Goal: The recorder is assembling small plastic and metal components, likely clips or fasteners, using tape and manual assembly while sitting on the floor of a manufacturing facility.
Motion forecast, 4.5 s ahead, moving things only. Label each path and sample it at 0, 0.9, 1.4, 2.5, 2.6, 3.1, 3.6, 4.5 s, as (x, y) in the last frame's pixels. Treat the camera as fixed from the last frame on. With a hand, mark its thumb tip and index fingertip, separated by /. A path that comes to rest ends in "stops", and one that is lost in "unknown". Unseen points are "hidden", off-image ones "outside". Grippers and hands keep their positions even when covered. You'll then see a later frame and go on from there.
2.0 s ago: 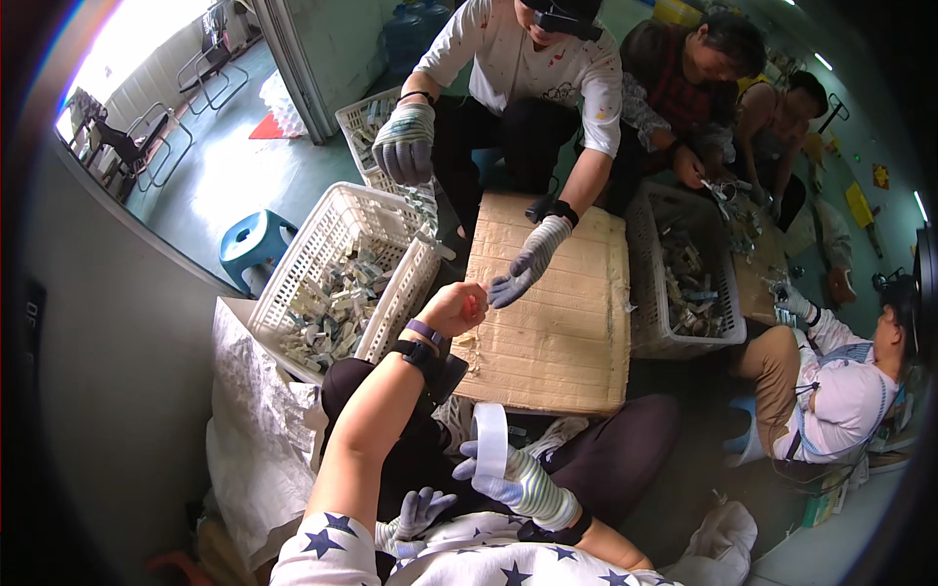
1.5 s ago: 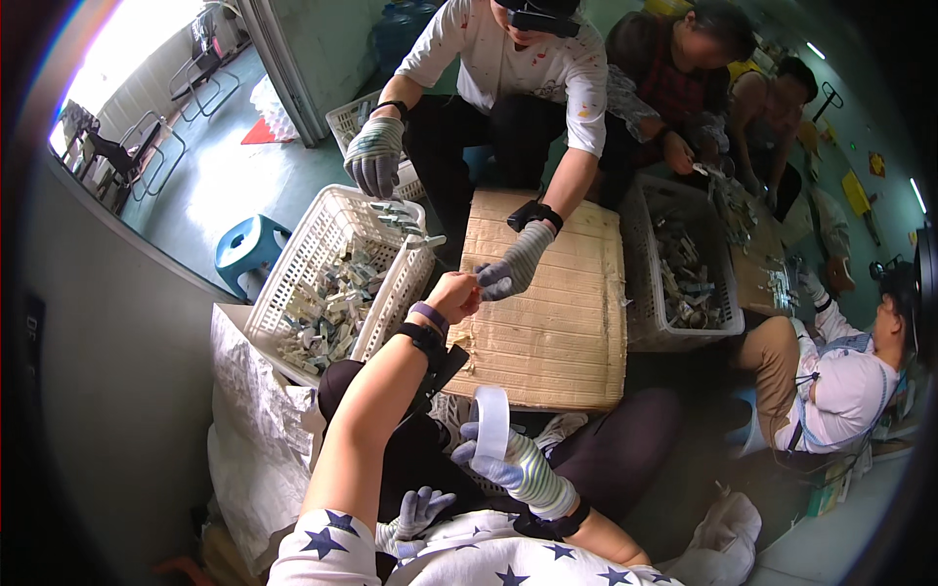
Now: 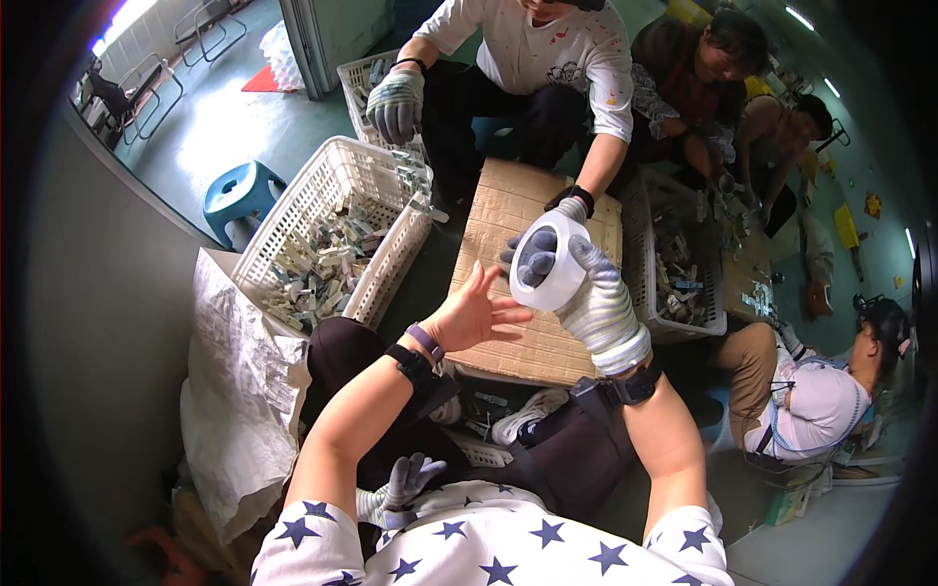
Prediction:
white tape roll: (548, 262) (495, 371) (491, 368) (496, 398) (502, 397) (496, 397) (488, 400) (484, 399)
strip of pale green clips: (416, 179) (416, 179) (416, 179) (416, 179) (447, 207) (468, 236) (478, 240) (481, 229)
left hand: (481, 263)/(517, 274) (503, 360)/(522, 340) (497, 359)/(512, 336) (490, 383)/(508, 367) (496, 382)/(514, 366) (491, 382)/(505, 366) (488, 389)/(500, 376) (493, 383)/(498, 381)
right hand: (584, 234)/(552, 233) (502, 378)/(481, 368) (489, 382)/(471, 374) (446, 239)/(462, 208) (460, 217)/(468, 201) (518, 258)/(516, 258) (497, 261)/(493, 263) (493, 253)/(488, 259)

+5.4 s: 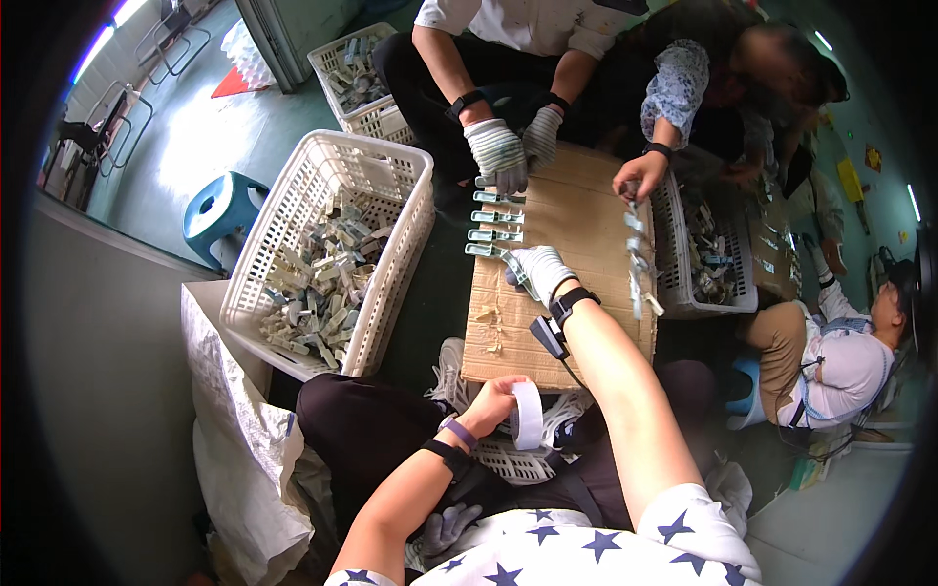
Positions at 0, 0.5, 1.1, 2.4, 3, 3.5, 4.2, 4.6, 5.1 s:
right hand: (509, 265)/(506, 265) (502, 253)/(501, 265) (508, 261)/(523, 259) (528, 285)/(521, 261) (535, 258)/(523, 253) (510, 220)/(506, 215) (478, 273)/(472, 266) (492, 285)/(477, 271) (485, 289)/(479, 279)

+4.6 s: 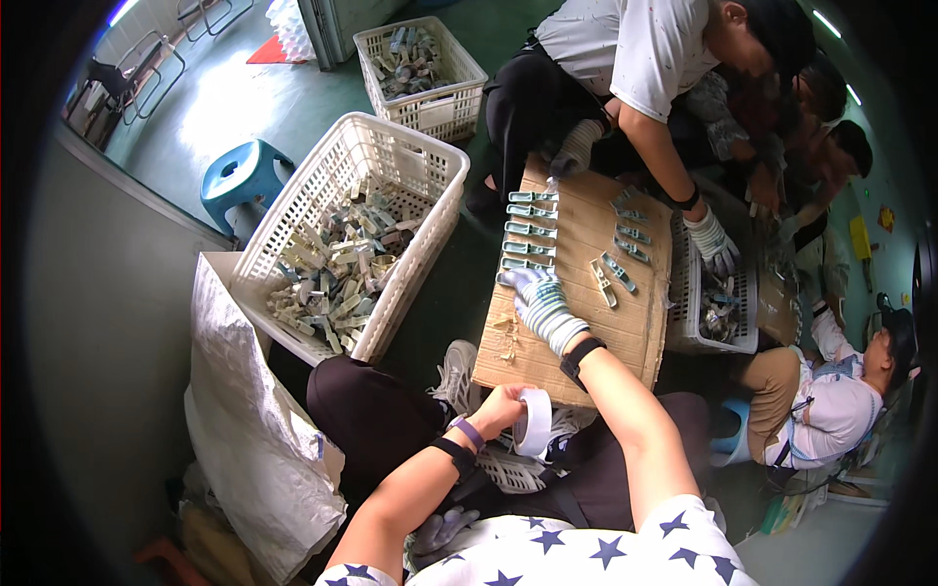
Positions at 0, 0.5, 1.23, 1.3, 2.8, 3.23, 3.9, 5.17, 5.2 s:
white tape roll: (533, 422) (531, 426) (514, 427) (514, 427) (515, 424) stops
strip of pale green clips: (531, 234) (530, 245) (536, 258) stops
strip of green clips with one cream clip: (627, 248) (627, 248) (627, 248) (627, 248) (627, 248) (637, 244) (622, 302) (598, 288) (595, 288)
thin white stick tool: hidden hidden hidden hidden (584, 423) (591, 397) (598, 358) (576, 297) (572, 302)
right hand: (520, 296)/(508, 280) (511, 298)/(507, 288) (535, 442)/(533, 438) (523, 443)/(519, 439) (590, 418)/(583, 412) (605, 276)/(608, 266) (615, 366)/(616, 359) (590, 306)/(606, 291) (584, 309)/(599, 293)

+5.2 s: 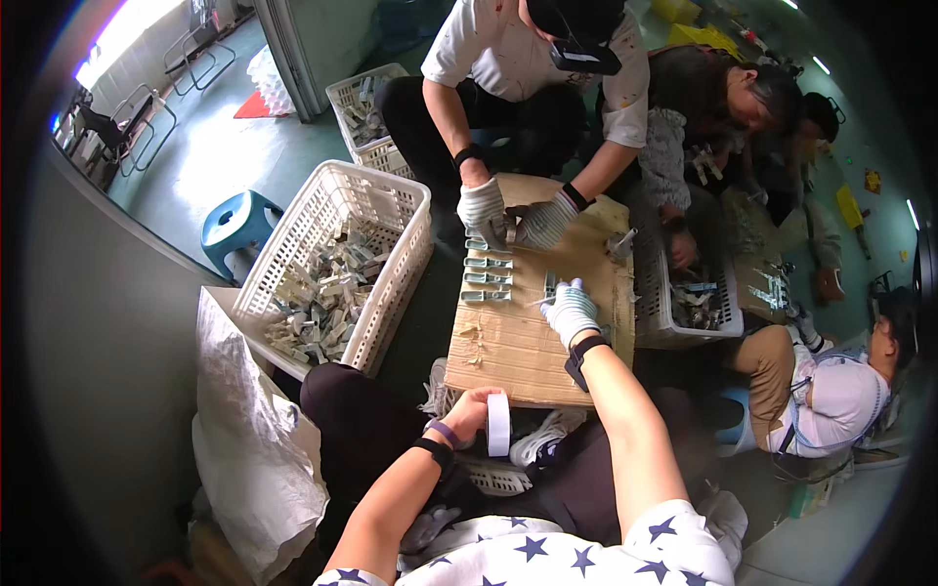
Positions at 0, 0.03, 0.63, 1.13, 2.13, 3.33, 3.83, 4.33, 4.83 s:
white tape roll: (498, 423) (497, 424) (490, 423) (492, 427) (484, 430) (480, 429) (484, 440) stops
strip of green clips with one cream clip: (557, 290) (555, 290) (561, 357) (571, 335) (574, 345) stops
thin white stick tool: (538, 302) (535, 307) (586, 387) (609, 318) (521, 419) (588, 371) stops
left hand: (506, 402)/(510, 402) (503, 402)/(508, 402) (500, 404)/(502, 403) (495, 408)/(505, 399) (494, 415)/(502, 398) (492, 409)/(499, 397) (487, 425)/(501, 411) (486, 423)/(496, 410) (476, 428)/(496, 410)
right hand: (552, 308)/(566, 292) (546, 312)/(560, 296) (608, 374)/(602, 364) (616, 323)/(626, 311) (490, 428)/(494, 422) (480, 442)/(472, 433) (479, 446)/(469, 445) stops

